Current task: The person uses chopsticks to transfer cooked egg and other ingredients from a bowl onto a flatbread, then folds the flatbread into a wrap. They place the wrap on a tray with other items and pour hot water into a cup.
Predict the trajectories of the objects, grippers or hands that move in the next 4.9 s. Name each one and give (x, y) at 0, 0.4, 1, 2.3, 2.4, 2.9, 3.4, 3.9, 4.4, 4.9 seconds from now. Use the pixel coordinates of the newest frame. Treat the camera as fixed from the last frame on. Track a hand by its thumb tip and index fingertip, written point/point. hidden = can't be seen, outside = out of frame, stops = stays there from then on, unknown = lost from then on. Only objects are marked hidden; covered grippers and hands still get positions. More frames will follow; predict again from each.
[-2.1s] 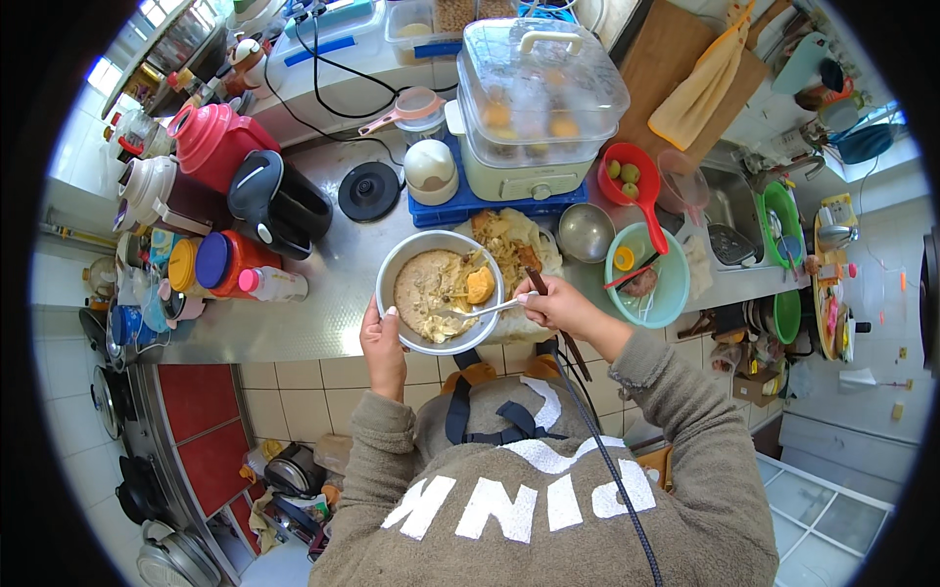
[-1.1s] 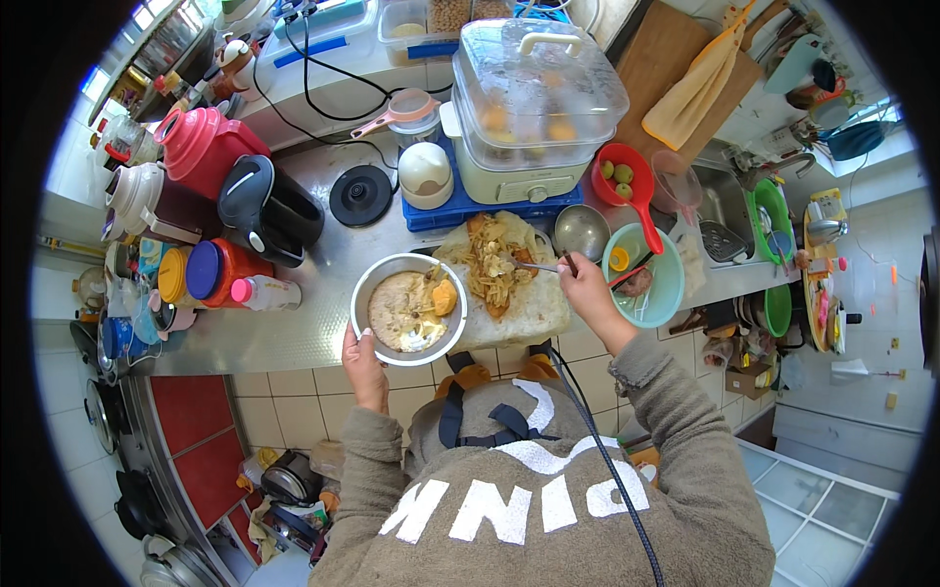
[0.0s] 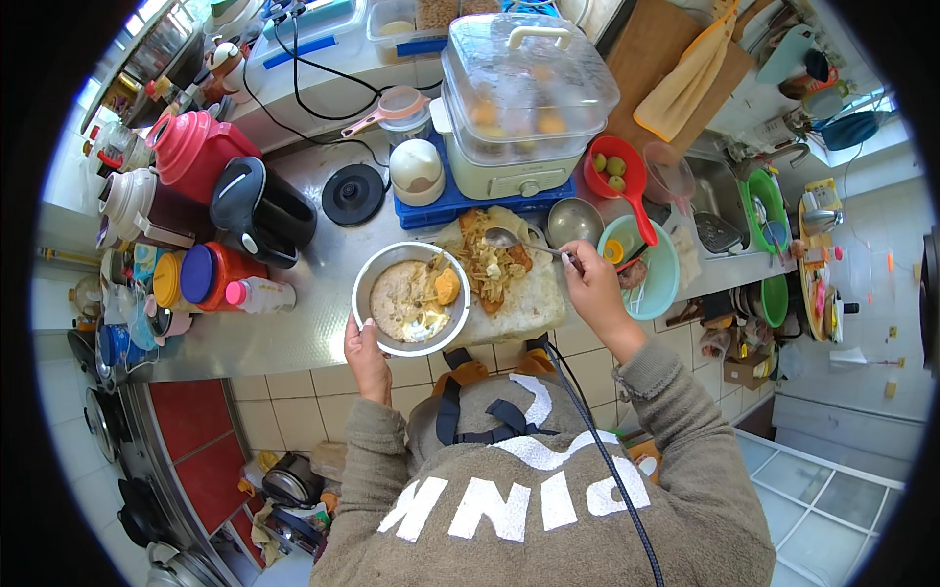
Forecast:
metal spoon: (526, 245) (469, 296) (474, 310) (472, 285) (487, 274) (516, 284) (513, 272) (508, 271) (512, 268) (508, 235)
pair of dark wooden chopsticks: (577, 266) (532, 321) (527, 307) (548, 300) (566, 294) (541, 271) (526, 287) (519, 287) (536, 263) (531, 239)
left hand: (370, 321)/(361, 301) (371, 315)/(362, 293) (373, 316)/(365, 293) (380, 311)/(369, 289) (373, 316)/(362, 294) (376, 322)/(366, 303) (384, 322)/(375, 302) (382, 322)/(372, 302) (378, 319)/(370, 300) (380, 304)/(373, 285)
right hand: (566, 265)/(566, 253) (530, 313)/(511, 299) (527, 312)/(515, 300) (507, 274)/(501, 276) (528, 264)/(521, 267) (541, 279)/(544, 280) (534, 290)/(536, 286) (531, 290)/(530, 284) (537, 270)/(534, 266) (531, 243)/(528, 233)

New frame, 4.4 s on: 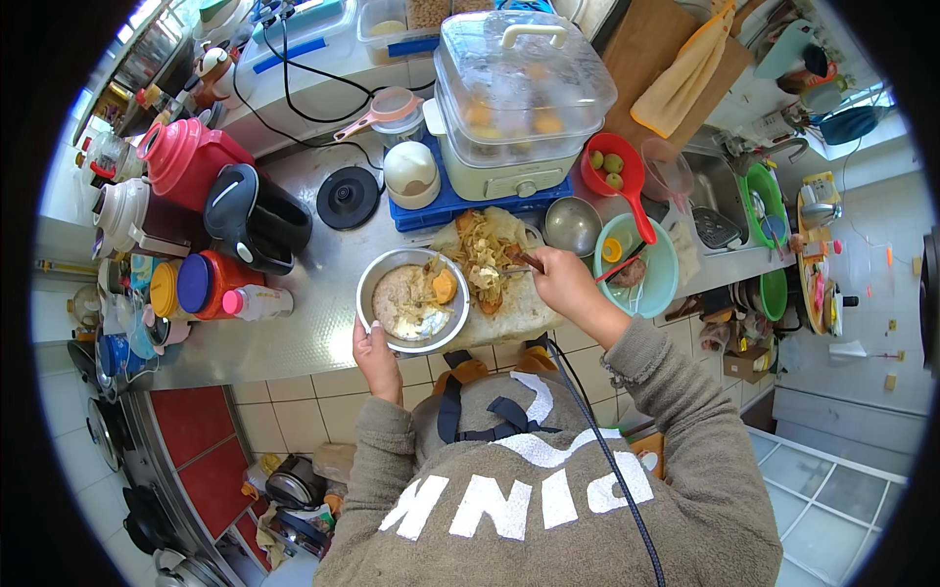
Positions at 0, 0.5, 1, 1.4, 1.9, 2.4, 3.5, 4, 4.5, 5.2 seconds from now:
round metal bowl of egg and porridge: (413, 299) (415, 287) (424, 273) (423, 275) (420, 279) (414, 290) (390, 290) (422, 286) stops
metal spoon: (510, 270) (506, 236) (500, 234) (499, 230) (509, 224) (510, 238) (452, 274) (471, 251) (487, 265) (483, 264)
pair of dark wooden chopsticks: (535, 264) (529, 241) (517, 252) (545, 257) (548, 252) (577, 255) (554, 290) (555, 263) (567, 273) (567, 270)
left hand: (377, 323)/(368, 304) (378, 309)/(370, 290) (385, 290)/(376, 271) (383, 292)/(373, 271) (381, 297)/(372, 277) (373, 310)/(365, 290) (355, 320)/(346, 299) (379, 306)/(371, 282) stops
right hand: (535, 272)/(532, 268) (529, 244)/(526, 235) (524, 251)/(511, 234) (526, 252)/(509, 230) (544, 248)/(530, 225) (552, 253)/(543, 246) (507, 299)/(482, 275) (518, 273)/(493, 258) (532, 287)/(505, 272) (532, 286)/(508, 273)

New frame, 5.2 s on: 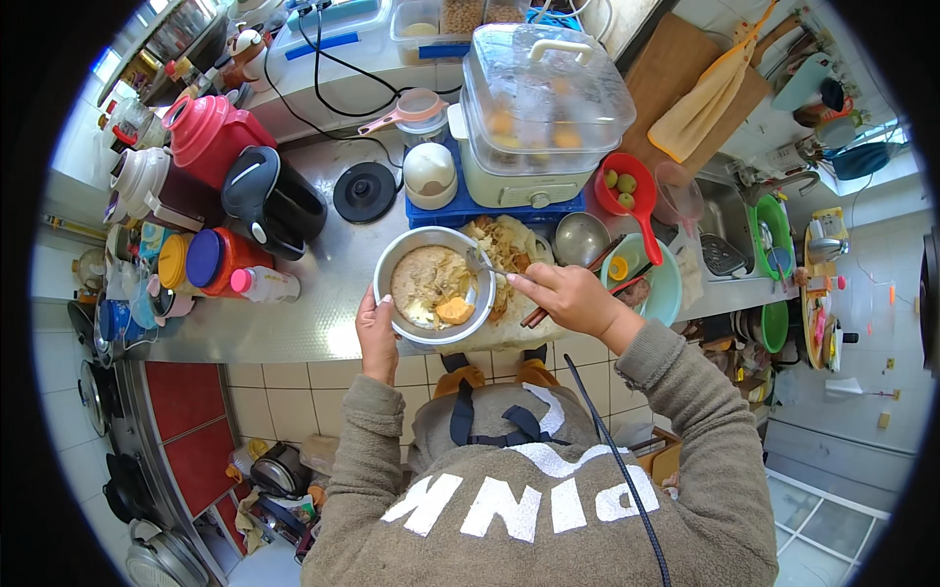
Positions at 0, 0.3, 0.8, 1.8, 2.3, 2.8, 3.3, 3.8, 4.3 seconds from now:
round metal bowl of egg and porridge: (433, 285) (433, 284) (432, 282) (426, 282) (415, 280) (360, 291) (348, 293) stops
metal spoon: (492, 269) (494, 273) (491, 278) (512, 269) (516, 271) (479, 241) (388, 276) (370, 284) (366, 284)
pair of dark wooden chopsticks: (573, 282) (574, 281) (565, 290) (593, 294) (593, 294) (540, 249) (451, 294) (443, 305) (368, 264)
left hand: (389, 299)/(384, 277) (389, 296)/(383, 273) (389, 296)/(382, 273) (385, 297)/(378, 274) (374, 297)/(366, 277) (334, 319)/(325, 303) (327, 321)/(324, 312) (329, 351)/(323, 344) (374, 353)/(380, 345)
right hand: (537, 294)/(516, 279) (536, 296)/(517, 282) (530, 303)/(508, 286) (555, 299)/(535, 279) (557, 300)/(538, 279) (520, 247)/(510, 242) (404, 266)/(400, 268) (399, 273)/(401, 267) (373, 290)/(376, 272)

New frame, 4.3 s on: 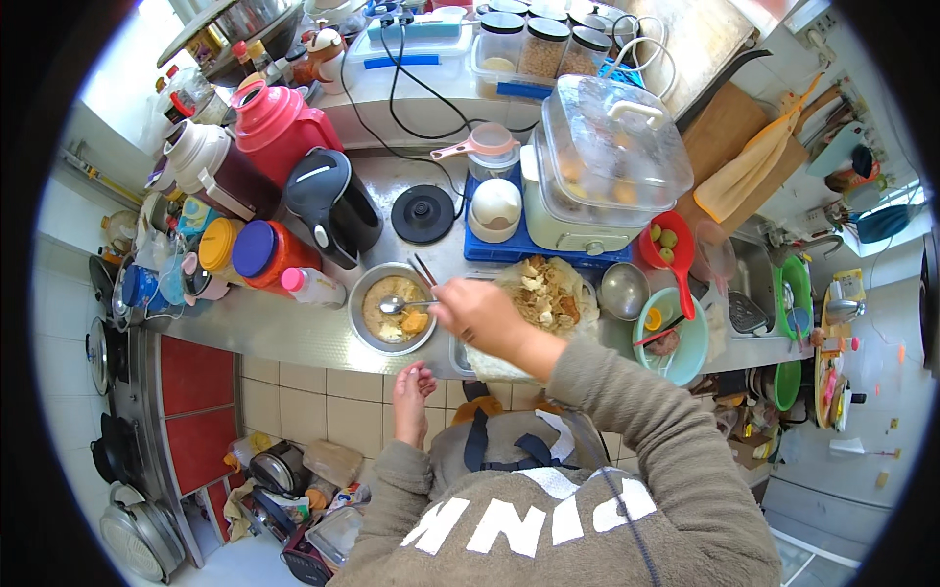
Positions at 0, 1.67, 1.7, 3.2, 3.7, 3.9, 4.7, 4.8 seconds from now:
pair of dark wooden chopsticks: (432, 285) (406, 309) stops
flatbread with filling: (540, 302) (539, 315) (538, 315) (568, 313) (564, 313) (559, 313) stops
left hand: (413, 370)/(420, 363) (483, 338)/(463, 314) (481, 337)/(461, 314) (549, 332)/(548, 326) (549, 332)/(551, 320) (539, 326)/(541, 311) (520, 306)/(539, 311) (518, 313)/(538, 314)
right hand: (435, 311)/(439, 293) (590, 320)/(591, 316) (588, 320)/(590, 318) (581, 326)/(574, 312) (571, 334)/(561, 311) (557, 335)/(544, 311) (547, 323)/(529, 312) (543, 325)/(528, 315)

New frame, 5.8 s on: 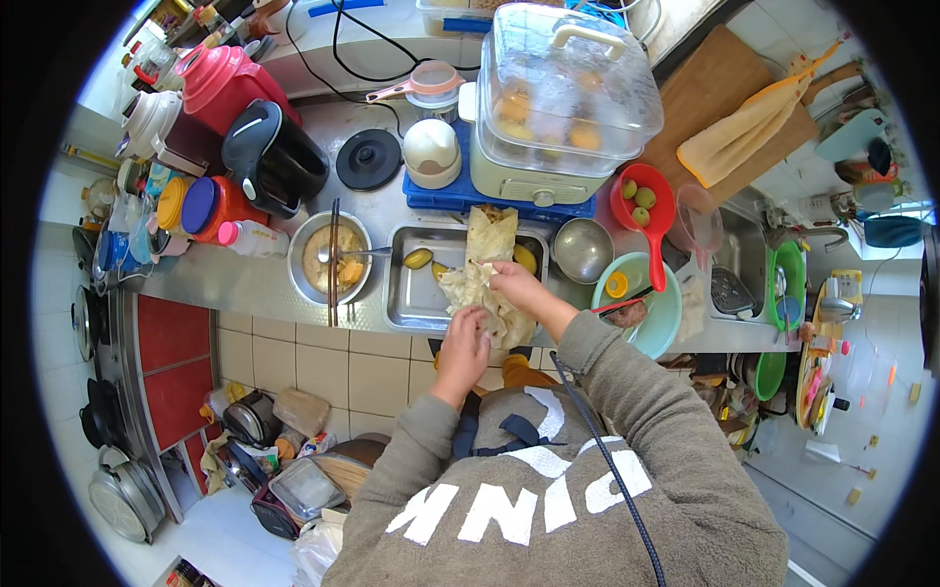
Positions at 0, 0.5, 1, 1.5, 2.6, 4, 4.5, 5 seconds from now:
flatbread with filling: (489, 277) (488, 272) (487, 258) (487, 280) (480, 283) stops
left hand: (486, 335)/(485, 313) (458, 281)/(449, 267) (494, 263)/(474, 243) (493, 262)/(478, 242) (490, 254)/(474, 236) (494, 251)/(480, 237) stops
right hand: (486, 283)/(471, 269) (480, 291)/(476, 263) (465, 313)/(460, 284) (510, 353)/(515, 329) (509, 346)/(505, 339) (462, 335)/(469, 347) (475, 346)/(477, 341) (466, 352)/(474, 348)

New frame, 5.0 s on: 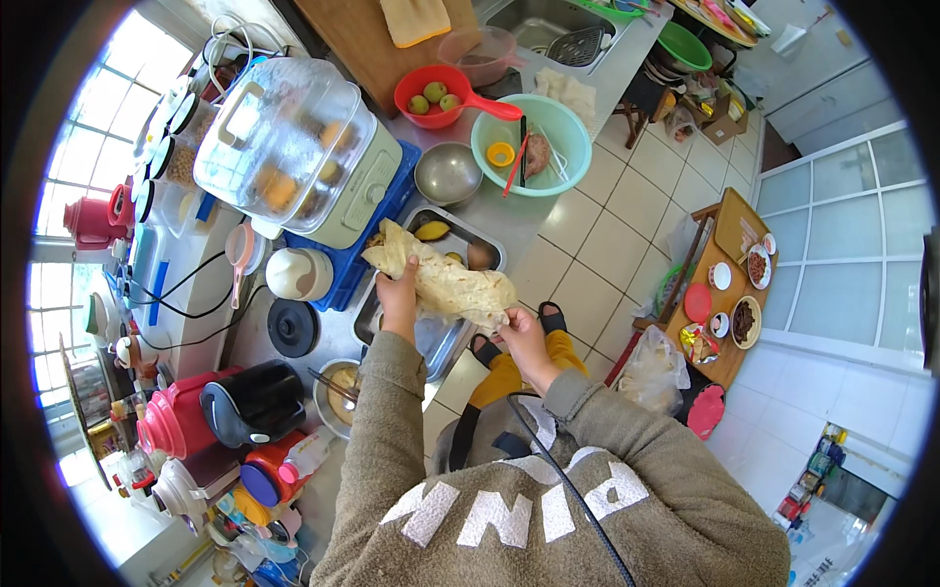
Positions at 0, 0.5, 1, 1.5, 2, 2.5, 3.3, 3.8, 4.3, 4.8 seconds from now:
flatbread with filling: (442, 280) (438, 281) (439, 281) (433, 270) (418, 266) (420, 267) (425, 265) (457, 288) (513, 285) (538, 255)
left hand: (414, 257)/(397, 256) (412, 257)/(399, 257) (415, 257)/(407, 255) (421, 258)/(409, 255) (415, 265)/(412, 257) (424, 265)/(410, 259) (438, 280)/(406, 263) (474, 319)/(421, 270) (499, 319)/(448, 258) (408, 326)/(396, 315)
right hand: (496, 325)/(496, 316) (500, 287)/(511, 271) (493, 306)/(488, 300) (463, 288)/(460, 278) (441, 252)/(435, 253) (443, 269)/(443, 244) (449, 276)/(423, 248) (480, 325)/(437, 269) (526, 321)/(503, 270) (548, 277)/(524, 219)

